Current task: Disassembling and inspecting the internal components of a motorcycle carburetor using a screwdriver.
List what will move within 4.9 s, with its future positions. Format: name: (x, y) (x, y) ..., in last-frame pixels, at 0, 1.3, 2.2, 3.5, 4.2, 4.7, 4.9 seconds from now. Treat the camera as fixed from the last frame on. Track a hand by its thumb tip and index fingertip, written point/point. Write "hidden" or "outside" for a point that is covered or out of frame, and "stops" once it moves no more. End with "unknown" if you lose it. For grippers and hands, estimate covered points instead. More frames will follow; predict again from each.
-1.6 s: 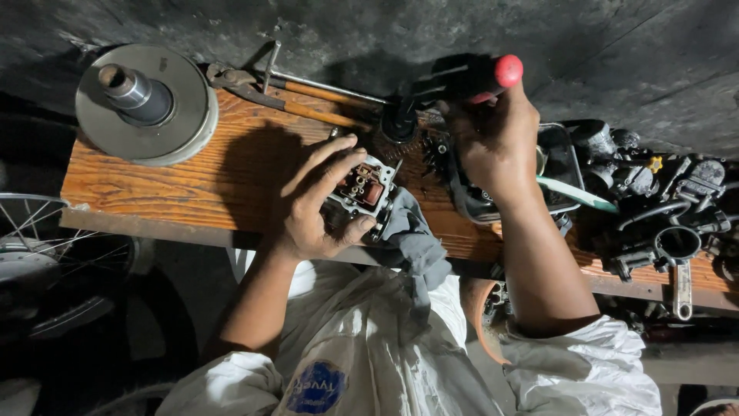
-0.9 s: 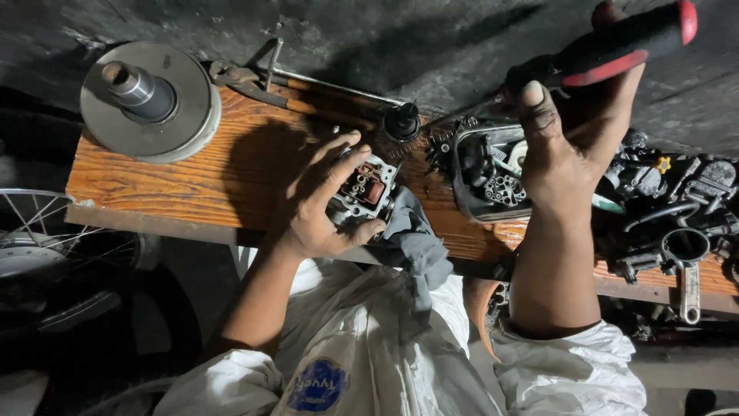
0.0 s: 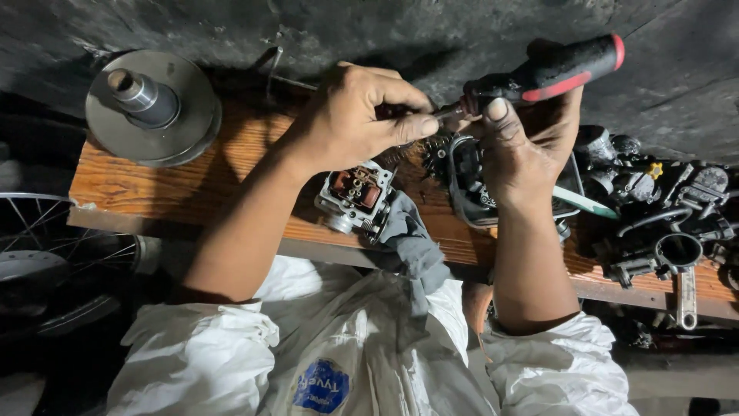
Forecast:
red and black screwdriver: (525, 83) (521, 98) (502, 103) (502, 101) (538, 100) (535, 110) (540, 109)
metal screwdriver shaft: (432, 116) (413, 92) (386, 77) (406, 105) (433, 125) (432, 148) (436, 150)
left hand: (437, 126)/(430, 124) (400, 101)/(398, 106) (374, 71)/(369, 64) (411, 111)/(406, 101) (380, 169)/(388, 95) (370, 223)/(362, 159) (376, 221)/(361, 159)
right hand: (497, 104)/(546, 47) (542, 90)/(600, 66) (529, 96)/(555, 79) (514, 110)/(556, 78) (521, 115)/(553, 72) (512, 128)/(568, 76) (519, 126)/(576, 79)

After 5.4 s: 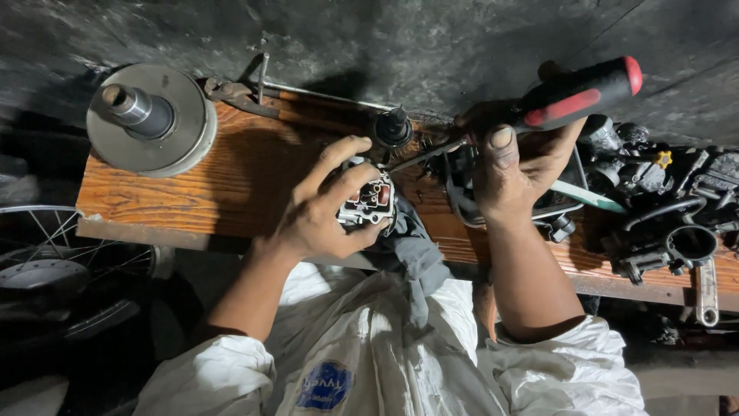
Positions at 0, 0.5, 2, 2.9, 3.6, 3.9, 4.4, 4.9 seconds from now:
red and black screwdriver: (529, 113) (527, 111) (537, 112) (539, 120) (545, 125) stops
metal screwdriver shaft: (425, 156) (425, 154) (428, 153) (444, 153) stops
silver carburetor body with copper floats: (366, 196) (369, 197) (377, 195) (383, 191) (388, 192) stops
left hand: (389, 217)/(376, 170) (390, 216)/(381, 173) (396, 217)/(389, 175) (399, 211)/(397, 171) (398, 212)/(401, 173) stops
right hand: (503, 133)/(583, 76) (504, 132)/(581, 72) (475, 135)/(622, 94) (562, 109)/(642, 52) (579, 121)/(638, 67) (619, 115)/(657, 52) (608, 114)/(671, 49) (612, 115)/(657, 59)

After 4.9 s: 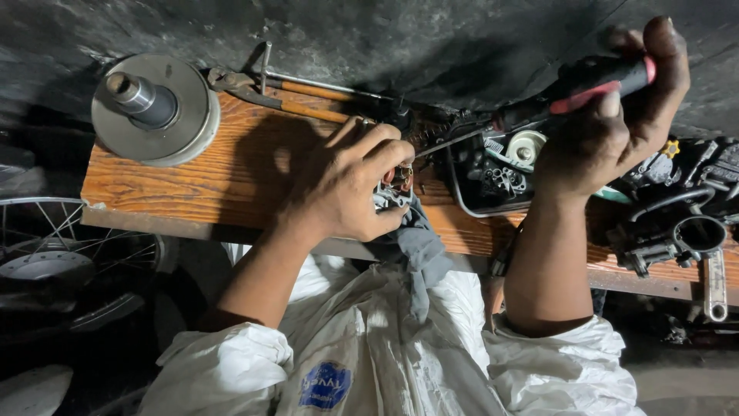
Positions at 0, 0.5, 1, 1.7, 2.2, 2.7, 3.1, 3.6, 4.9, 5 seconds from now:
right hand: (616, 96)/(662, 36) (613, 99)/(653, 32) (615, 101)/(651, 40) (608, 96)/(655, 31) (606, 94)/(649, 31) (601, 94)/(655, 26) (601, 103)/(652, 29) (602, 99)/(632, 39) (600, 88)/(634, 37) (599, 85)/(630, 39)

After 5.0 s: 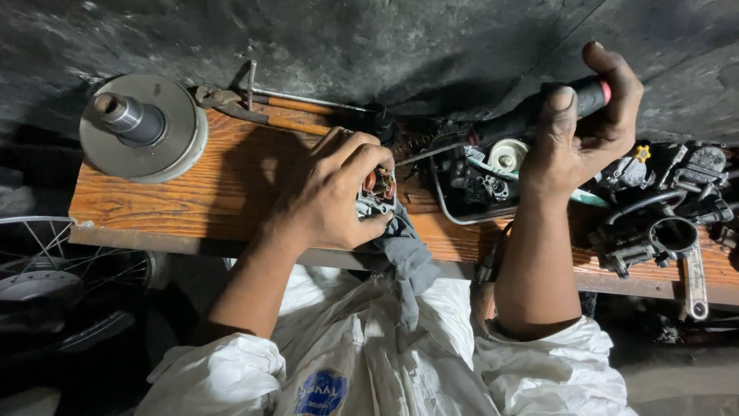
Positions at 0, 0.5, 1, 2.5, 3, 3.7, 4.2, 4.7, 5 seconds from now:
right hand: (565, 98)/(593, 55) (557, 112)/(592, 60) (565, 102)/(582, 75) (560, 104)/(593, 48) (547, 114)/(593, 64) (542, 116)/(595, 66) (541, 125)/(594, 64) (538, 119)/(597, 66) (536, 115)/(596, 70)

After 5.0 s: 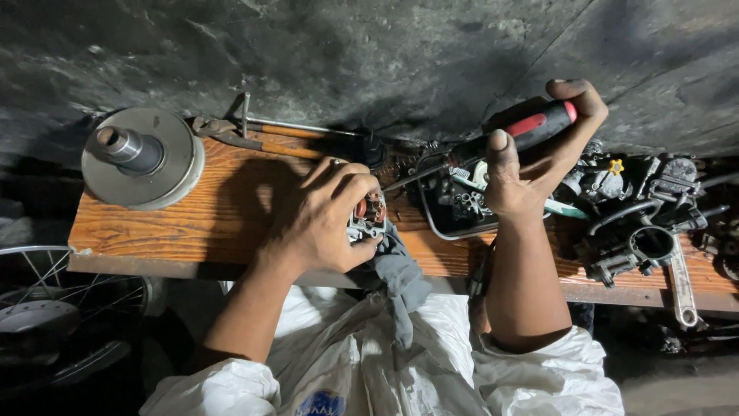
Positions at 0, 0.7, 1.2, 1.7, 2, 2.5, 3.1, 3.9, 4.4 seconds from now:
right hand: (502, 136)/(554, 94) (506, 143)/(560, 92) (496, 143)/(553, 88) (491, 141)/(557, 80) (493, 140)/(557, 82) (493, 136)/(557, 83) (477, 141)/(560, 80) (478, 137)/(556, 74) (481, 141)/(562, 73)

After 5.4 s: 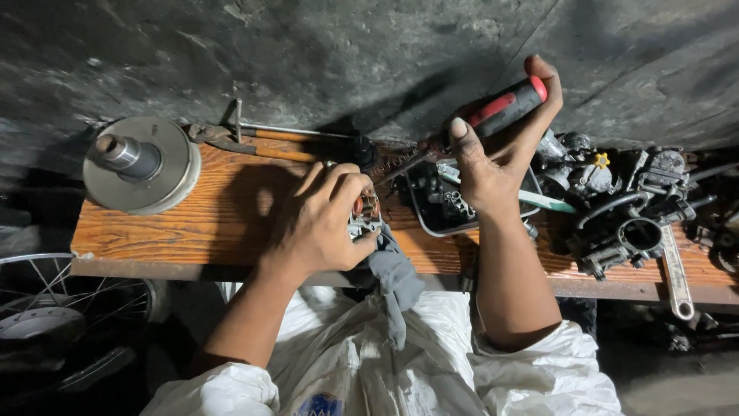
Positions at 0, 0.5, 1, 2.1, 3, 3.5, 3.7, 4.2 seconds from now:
red and black screwdriver: (471, 128) (455, 128) (487, 114) (442, 119) (459, 133) (454, 141) stops
metal screwdriver shaft: (403, 169) (395, 171) (413, 146) (394, 135) (398, 144) (395, 146) (395, 146) hidden
silver carburetor body with copper floats: (363, 213) (361, 214) (360, 214) (362, 205) (347, 212) (340, 211) stops
left hand: (372, 227)/(364, 193) (378, 231)/(364, 198) (388, 239)/(365, 189) (374, 231)/(360, 183) (356, 244)/(339, 172) (344, 243)/(331, 168) (340, 244)/(332, 169) (344, 247)/(327, 174)
right hand: (460, 126)/(535, 64) (460, 130)/(543, 63) (493, 109)/(590, 62) (435, 113)/(487, 86) (459, 137)/(497, 127) (488, 125)/(527, 126) (506, 117)/(532, 122) (428, 157)/(442, 149)

